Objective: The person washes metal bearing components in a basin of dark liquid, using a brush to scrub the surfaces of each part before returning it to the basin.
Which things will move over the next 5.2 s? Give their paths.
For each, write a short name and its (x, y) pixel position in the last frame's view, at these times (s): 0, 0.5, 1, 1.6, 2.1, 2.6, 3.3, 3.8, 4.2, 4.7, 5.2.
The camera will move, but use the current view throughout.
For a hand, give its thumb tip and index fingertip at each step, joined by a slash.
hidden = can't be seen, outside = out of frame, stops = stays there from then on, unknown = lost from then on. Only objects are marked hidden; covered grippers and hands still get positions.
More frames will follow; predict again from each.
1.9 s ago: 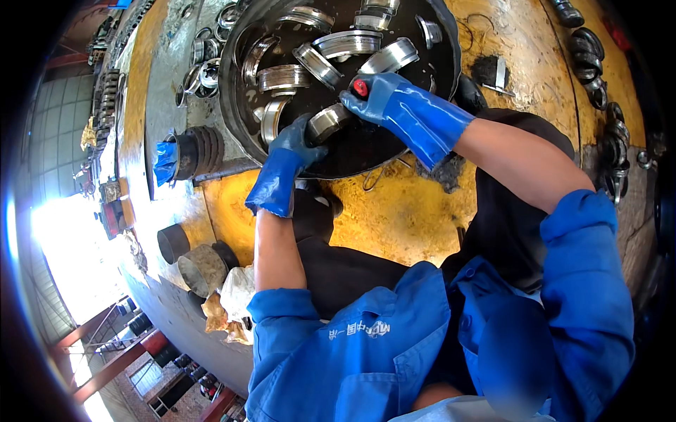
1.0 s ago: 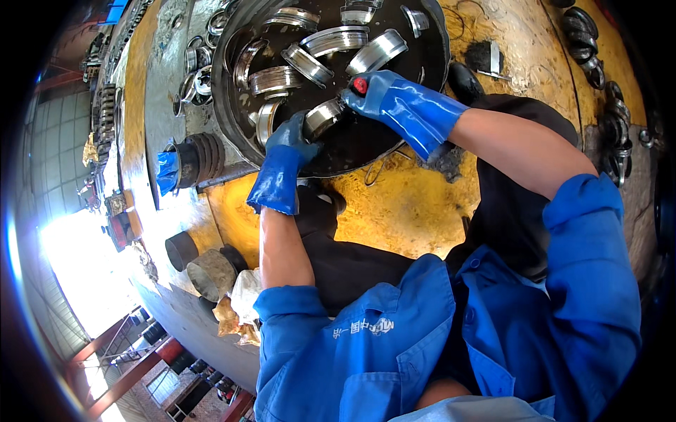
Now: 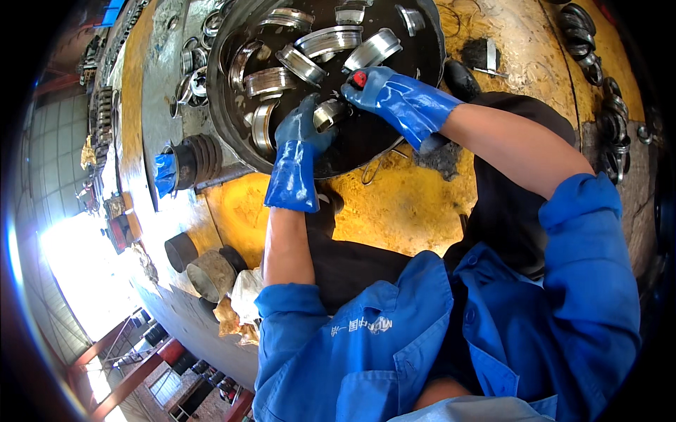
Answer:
red-handled brush: (356, 82) (325, 113) (340, 79) (313, 101) (318, 120) (326, 121) (359, 116) (345, 146) (321, 133) (348, 88) (332, 85)
wide steel bearing ring: (330, 115) (316, 126) (318, 129) (312, 126) (316, 125) (314, 129) (322, 121) (323, 119) (320, 125) (316, 128) (321, 124)
left hand: (332, 131)/(312, 98) (317, 133)/(305, 114) (308, 125)/(306, 118) (278, 133)/(290, 129) (278, 135)/(290, 128) (279, 125)/(295, 121) (283, 119)/(300, 109) (290, 115)/(305, 107) (275, 131)/(288, 113) (278, 129)/(291, 117) (286, 124)/(299, 113)
right hand: (343, 90)/(358, 91) (311, 120)/(310, 107) (332, 83)/(337, 79) (303, 109)/(301, 97) (309, 141)/(304, 138) (314, 137)/(311, 129) (364, 122)/(356, 117) (348, 157)/(334, 154) (324, 141)/(311, 140) (340, 94)/(340, 94) (327, 86)/(328, 86)

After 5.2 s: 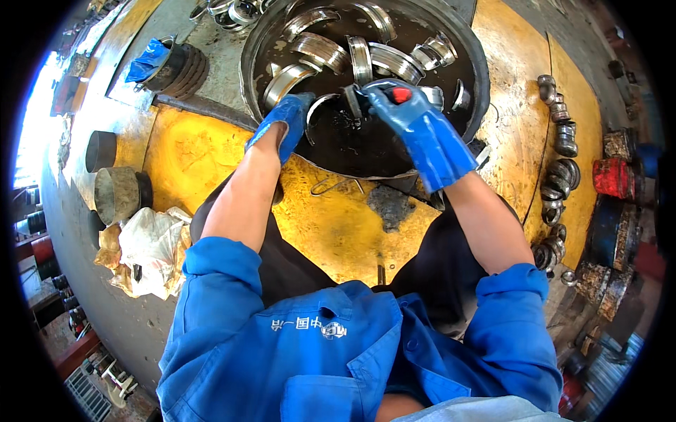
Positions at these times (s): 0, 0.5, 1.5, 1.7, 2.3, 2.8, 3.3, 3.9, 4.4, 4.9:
red-handled brush: (374, 97) (339, 124) (337, 127) (348, 143) (361, 114) (353, 107) (347, 114) (373, 123) (401, 99) (419, 69)
wide steel bearing ring: (331, 119) (324, 121) (326, 119) (329, 118) (326, 118) (329, 118) (327, 121) (341, 115) (318, 108) (339, 86)
left hand: (304, 97)/(319, 97) (292, 98)/(305, 95) (302, 95)/(318, 94) (303, 94)/(319, 96) (299, 91)/(316, 92) (305, 91)/(320, 93) (313, 99)/(322, 95) (336, 126)/(327, 97) (303, 104)/(299, 94) (309, 88)/(321, 90)
right hand: (371, 94)/(368, 95) (330, 128)/(327, 120) (327, 135)/(323, 127) (343, 154)/(335, 145) (362, 123)/(357, 112) (355, 99)/(348, 101) (341, 123)/(346, 125) (358, 124)/(366, 126) (406, 82)/(395, 94) (443, 58)/(427, 60)

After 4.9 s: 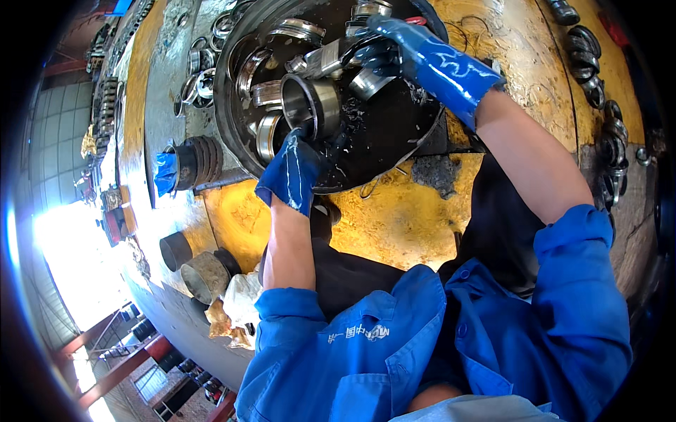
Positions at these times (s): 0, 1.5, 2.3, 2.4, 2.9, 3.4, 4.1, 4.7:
red-handled brush: (357, 47) (368, 85) (352, 48) (355, 38) (350, 32) (344, 40) (371, 47) (383, 52)
wide steel bearing ring: (311, 107) (287, 112) (301, 109) (301, 105) (287, 91) (293, 84) (315, 76) (310, 70)
left hand: (288, 126)/(298, 120) (316, 122)/(329, 129) (318, 127)/(331, 134) (318, 126)/(332, 133) (302, 121)/(316, 128) (318, 105)/(331, 114) (327, 99)/(340, 111) (326, 100)/(339, 113)
right hand: (368, 22)/(359, 33) (382, 102)/(364, 94) (363, 64)/(348, 44) (363, 56)/(351, 36) (350, 45)/(343, 27) (343, 53)/(334, 33) (354, 56)/(343, 43) (365, 67)/(349, 47)

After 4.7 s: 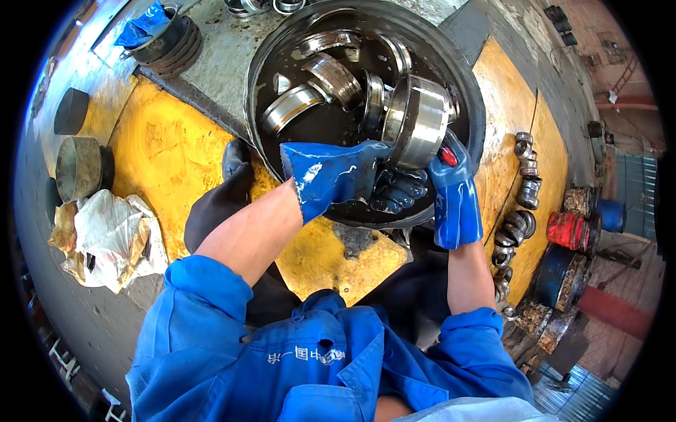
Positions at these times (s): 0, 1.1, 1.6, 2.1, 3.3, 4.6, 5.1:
red-handled brush: (445, 153) (451, 154) (448, 154) (447, 154) (460, 150) (440, 132) (425, 138)
wide steel bearing ring: (415, 121) (415, 120) (415, 122) (415, 122) (415, 123) (387, 125) (389, 135)
left hand: (397, 150)/(399, 169) (408, 143)/(408, 163) (407, 146)/(407, 165) (409, 146)/(407, 165) (412, 147)/(410, 167) (375, 149)/(380, 164) (376, 156)/(385, 169)
right hand: (423, 146)/(428, 124) (427, 146)/(434, 125) (425, 148)/(431, 125) (422, 149)/(430, 125) (435, 134)/(438, 120) (459, 122)/(449, 115) (417, 142)/(417, 127)

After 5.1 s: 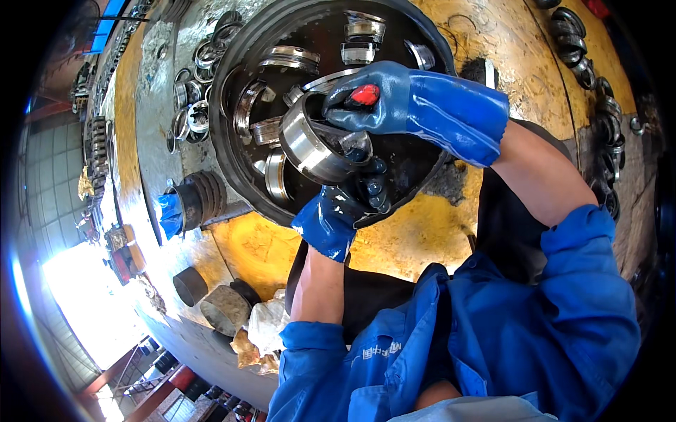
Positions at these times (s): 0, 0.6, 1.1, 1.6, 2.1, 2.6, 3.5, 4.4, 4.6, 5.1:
red-handled brush: (344, 107) (335, 119) (336, 115) (335, 99) (341, 93) (342, 98) (368, 107) (363, 102) (360, 91) (360, 90)
wide steel bearing ring: (324, 137) (318, 136) (318, 135) (308, 135) (314, 132) (297, 140) (300, 138) (317, 139) (320, 141) (227, 114)
left hand: (336, 161)/(351, 162) (350, 167)/(365, 165) (366, 188)/(363, 172) (338, 166)/(354, 163) (337, 153)/(354, 159) (323, 156)/(334, 153) (327, 154)/(341, 158) (329, 152)/(353, 145) (331, 149)/(357, 140) (240, 123)/(263, 103)
right hand: (340, 121)/(330, 109) (332, 133)/(321, 121) (334, 129)/(319, 113) (332, 106)/(329, 94) (344, 104)/(334, 86) (349, 114)/(331, 100) (392, 107)/(366, 103) (392, 107)/(360, 103) (393, 103)/(360, 92) (398, 91)/(373, 83)

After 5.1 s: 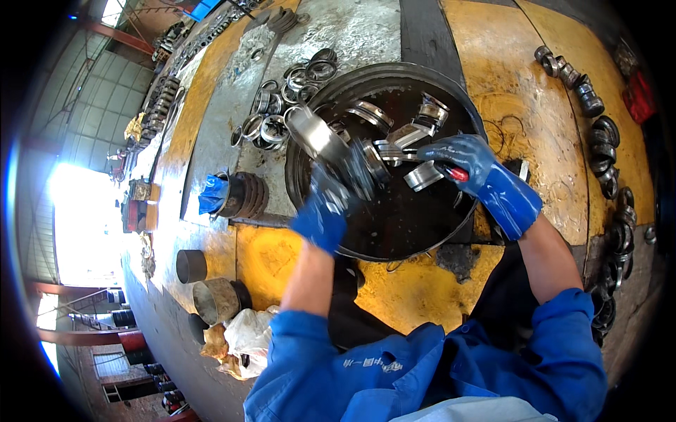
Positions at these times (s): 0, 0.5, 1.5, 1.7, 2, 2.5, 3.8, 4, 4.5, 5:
red-handled brush: (417, 156) (446, 147) (465, 119) (463, 121) (464, 122) (456, 121) (381, 184) (376, 210) (396, 245) (387, 199)
left hand: (323, 146)/(345, 140) (397, 197)/(396, 176) (452, 209)/(447, 204) (445, 211)/(439, 203) (447, 208)/(446, 201) (444, 209)/(441, 204) (349, 214)/(358, 209) (358, 215)/(364, 205) (349, 214)/(360, 204) (348, 215)/(357, 209)
right hand: (442, 165)/(428, 154) (451, 153)/(441, 137) (461, 129)/(461, 116) (460, 130)/(459, 117) (460, 130)/(458, 116) (453, 127)/(454, 119) (377, 194)/(382, 184) (372, 219)/(373, 209) (399, 248)/(396, 241) (378, 193)/(387, 198)

